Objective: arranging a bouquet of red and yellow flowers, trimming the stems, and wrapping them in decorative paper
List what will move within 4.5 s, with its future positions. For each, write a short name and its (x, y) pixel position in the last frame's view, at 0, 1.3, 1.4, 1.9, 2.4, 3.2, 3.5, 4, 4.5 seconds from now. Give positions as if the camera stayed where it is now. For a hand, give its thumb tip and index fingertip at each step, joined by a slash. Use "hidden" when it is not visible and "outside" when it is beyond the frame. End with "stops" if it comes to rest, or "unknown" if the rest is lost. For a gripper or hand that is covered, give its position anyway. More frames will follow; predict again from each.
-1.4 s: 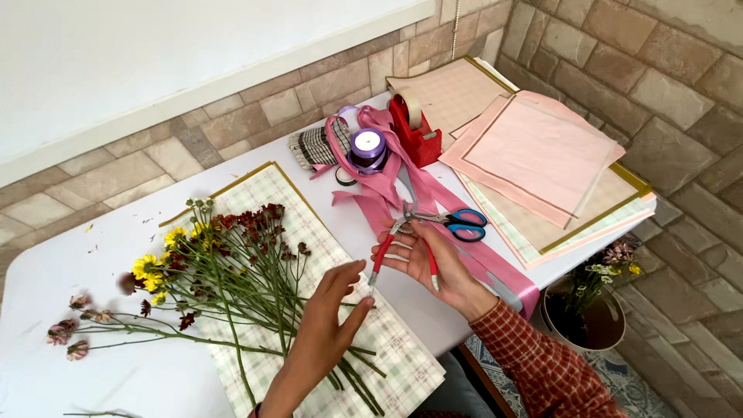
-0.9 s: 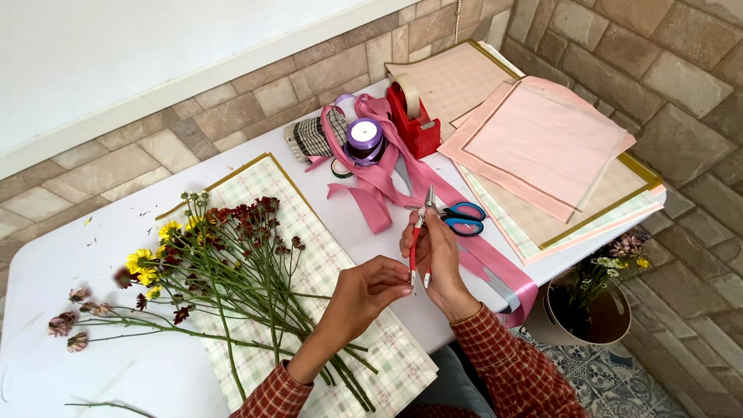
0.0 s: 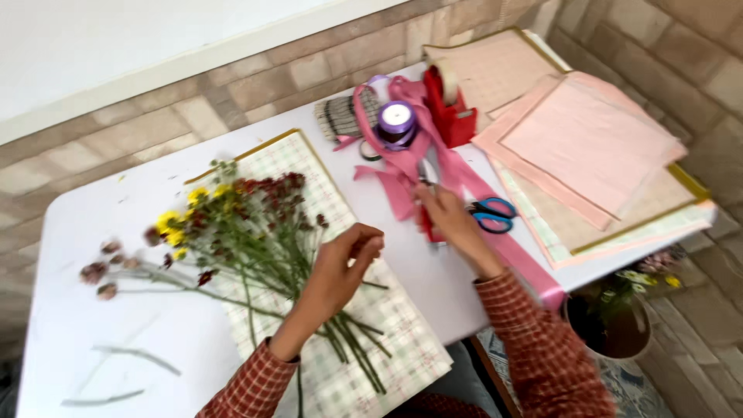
red-handled pruning shears: (428, 209) (467, 187) stops
bunch of red and yellow flowers: (269, 253) (260, 266) (259, 266) (255, 258) (251, 270) (252, 265) (262, 251) (276, 242) (282, 239)
left hand: (382, 241)/(379, 247) (284, 318)/(285, 312) (289, 326)/(292, 329) (324, 323)/(320, 335) (319, 322)/(320, 336) (285, 309)/(278, 311) (307, 296)/(296, 300) (324, 295)/(314, 293) (284, 310)/(279, 313)
right hand: (433, 177)/(420, 199) (339, 287)/(335, 289) (333, 292)/(335, 301) (328, 321)/(336, 331) (327, 308)/(339, 319) (302, 312)/(328, 287) (324, 301)/(331, 278) (321, 287)/(321, 261) (317, 284)/(327, 294)

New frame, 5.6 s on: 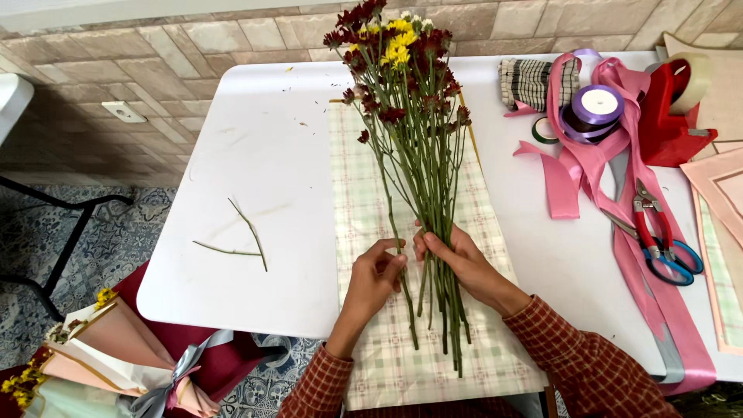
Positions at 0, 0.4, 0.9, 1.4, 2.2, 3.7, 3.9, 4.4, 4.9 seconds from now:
bunch of red and yellow flowers: (420, 157) (408, 188) (400, 186) (404, 183) stops
left hand: (403, 258)/(405, 245) (406, 259)/(405, 252) (396, 238)/(386, 224) (411, 225)/(395, 230) (407, 241)/(397, 228) (416, 245)/(396, 231) (410, 246)/(390, 232) (422, 285)/(408, 278) (425, 277)/(417, 285)
right hand: (425, 230)/(422, 240) (411, 227)/(399, 231) (415, 232)/(429, 249) (417, 233)/(435, 252) (411, 246)/(413, 230) (418, 238)/(428, 233) (418, 243)/(431, 236) (426, 252)/(424, 242) (426, 232)/(421, 240)

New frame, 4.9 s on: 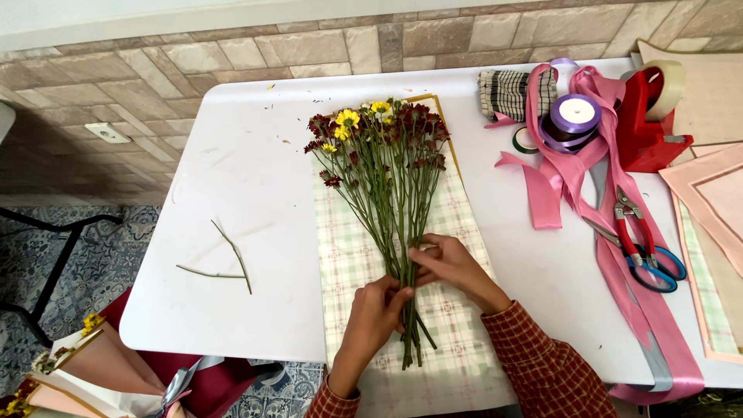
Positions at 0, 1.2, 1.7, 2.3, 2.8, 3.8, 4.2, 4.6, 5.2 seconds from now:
left hand: (412, 290)/(405, 299) (386, 276)/(380, 269) (396, 265)/(390, 269) (376, 270)/(375, 264) (393, 270)/(384, 261) (383, 273)/(372, 260) (395, 279)/(375, 261) (394, 276)/(374, 258) (400, 283)/(375, 263)
right hand: (411, 246)/(407, 253) (409, 262)/(437, 209) (397, 270)/(427, 210) (403, 270)/(430, 215) (396, 270)/(426, 217) (410, 257)/(419, 227) (408, 273)/(417, 225) (411, 266)/(421, 219) (414, 274)/(428, 214)

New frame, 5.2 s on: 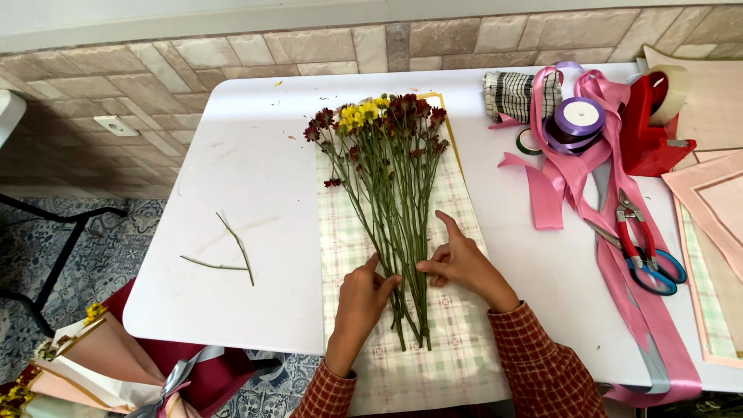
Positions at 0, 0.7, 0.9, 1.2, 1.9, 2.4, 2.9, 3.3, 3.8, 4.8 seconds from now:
bunch of red and yellow flowers: (389, 195) (395, 179) stops
strip of clear tape: hidden hidden hidden (643, 126) (685, 129) (691, 157) (688, 171) (683, 186) (692, 187) (638, 197)
left hand: (402, 279)/(378, 259) (518, 240)/(524, 233) (609, 191)/(620, 183) (645, 128)/(627, 123) (698, 135)/(682, 142) (702, 189)/(696, 188) (708, 214)/(696, 210) (703, 235)/(695, 232) (697, 236)/(687, 232) (579, 233)/(577, 228)
right hand: (416, 270)/(431, 213) (556, 196)/(545, 199) (670, 166)/(671, 155) (636, 186)/(669, 155) (646, 186)/(650, 154) (691, 179)/(661, 154) (725, 165)/(662, 154) (738, 171)/(656, 152) (703, 141)/(672, 153) (704, 154)/(704, 156)

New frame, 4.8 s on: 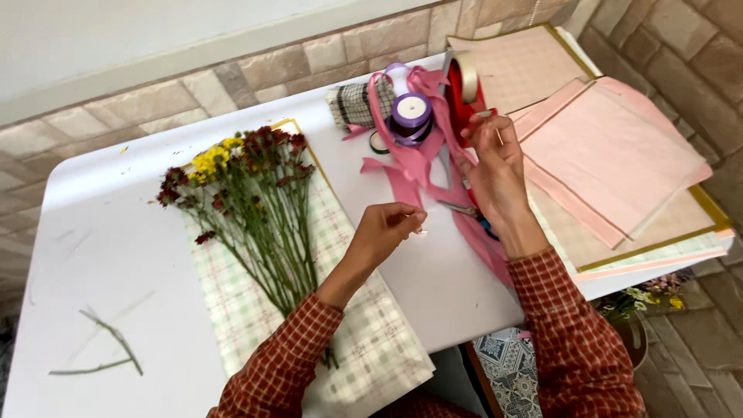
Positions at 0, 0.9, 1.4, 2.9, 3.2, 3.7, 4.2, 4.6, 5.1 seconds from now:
strip of clear tape: (453, 174) (297, 302) (299, 306) (300, 311) (298, 310) (290, 317) (289, 317) (291, 316) (299, 311)
left hand: (422, 219)/(423, 214) (260, 316)/(252, 335) (264, 320)/(254, 338) (278, 315)/(281, 329) (279, 314)/(283, 326) (275, 316)/(278, 329) (261, 329)/(266, 339) (265, 326)/(266, 340) (276, 321)/(275, 334)
right hand: (481, 127)/(484, 127) (324, 290)/(336, 273) (330, 294)/(334, 286) (332, 311)/(321, 310) (316, 309)/(307, 319) (279, 342)/(282, 337) (286, 345)/(285, 340) (281, 336)/(281, 335) (277, 334)/(279, 335)

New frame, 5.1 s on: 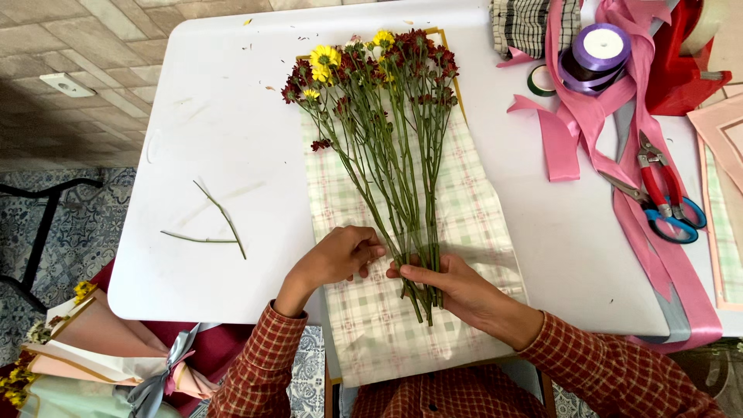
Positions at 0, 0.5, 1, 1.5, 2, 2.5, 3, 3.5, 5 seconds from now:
left hand: (385, 249)/(378, 261) (392, 245)/(392, 256) (396, 248)/(407, 255) (402, 256)/(416, 256) (416, 260)/(433, 227) (416, 246)/(419, 237) (406, 219)/(442, 243) (422, 257)/(425, 255) (407, 248)/(405, 264)
right hand: (398, 265)/(391, 266) (395, 259)/(392, 266) (397, 263)/(396, 276) (397, 266)/(387, 275) (398, 266)/(391, 274) (398, 267)/(390, 275) (397, 267)/(388, 273) (442, 249)/(425, 286) (419, 244)/(418, 239)

